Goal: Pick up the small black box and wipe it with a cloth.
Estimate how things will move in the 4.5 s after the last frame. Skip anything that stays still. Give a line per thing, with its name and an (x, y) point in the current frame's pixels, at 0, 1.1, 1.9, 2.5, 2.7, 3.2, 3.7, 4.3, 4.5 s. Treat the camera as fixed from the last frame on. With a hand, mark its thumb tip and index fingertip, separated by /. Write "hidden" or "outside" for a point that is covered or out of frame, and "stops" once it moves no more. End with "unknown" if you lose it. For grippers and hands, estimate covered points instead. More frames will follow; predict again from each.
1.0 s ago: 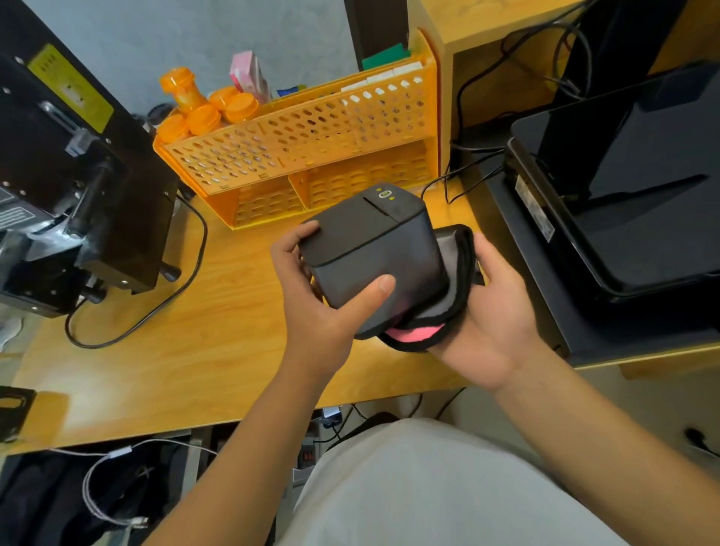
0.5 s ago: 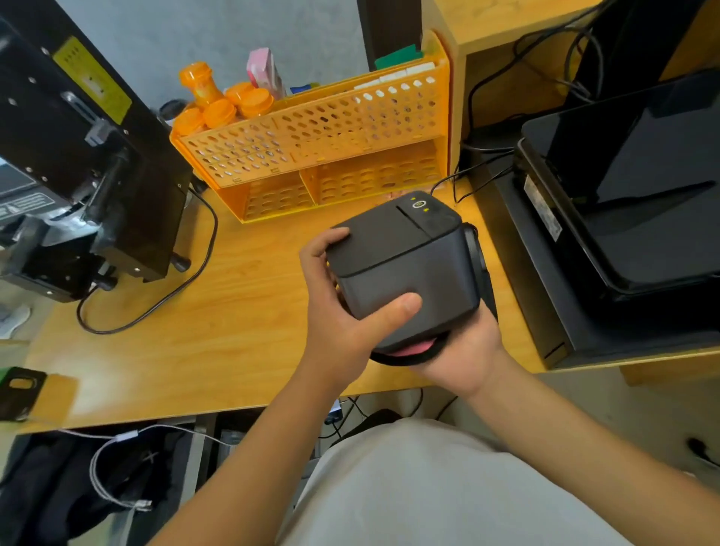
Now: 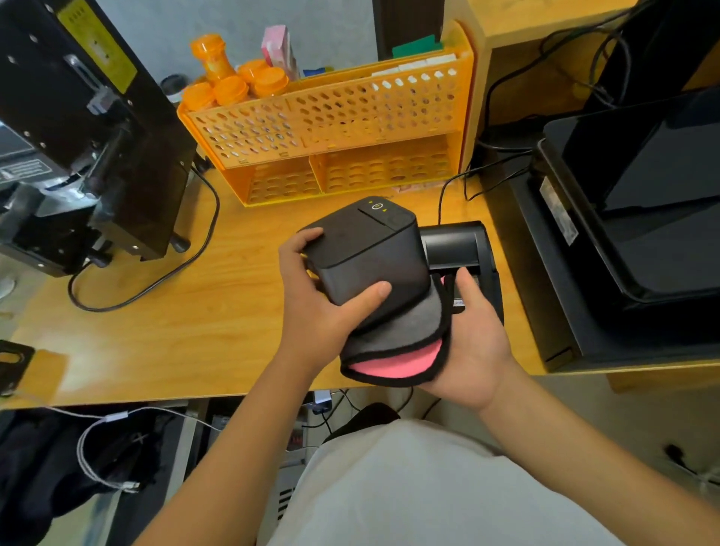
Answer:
small black cube-shaped box: (367, 261) (229, 279) (297, 256) (444, 69) outside outside outside stops
gray and pink folded cloth: (399, 335) (339, 327) (340, 314) stops
left hand: (386, 287)/(323, 231) (227, 280)/(203, 251) (290, 249)/(307, 194) (441, 151)/(397, 46) (484, 89)/outside (516, 18)/outside (520, 24)/outside (515, 31)/outside (513, 33)/outside
right hand: (456, 265)/(370, 292) (331, 292)/(321, 297) (309, 257)/(343, 222) (415, 87)/(511, 28) (433, 26)/outside outside outside (493, 7)/outside (491, 7)/outside

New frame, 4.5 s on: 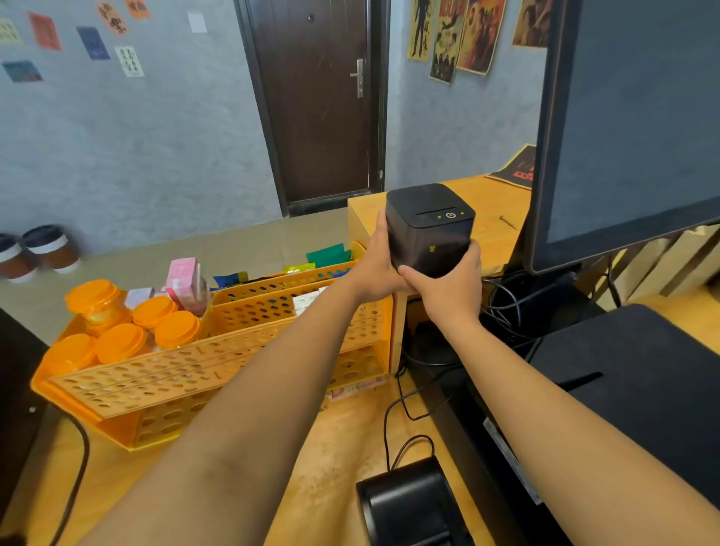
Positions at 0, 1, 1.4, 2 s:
left hand: (424, 285)/(380, 206) (258, 538)/(258, 519) outside outside
right hand: (402, 266)/(465, 236) outside/(281, 542) outside outside

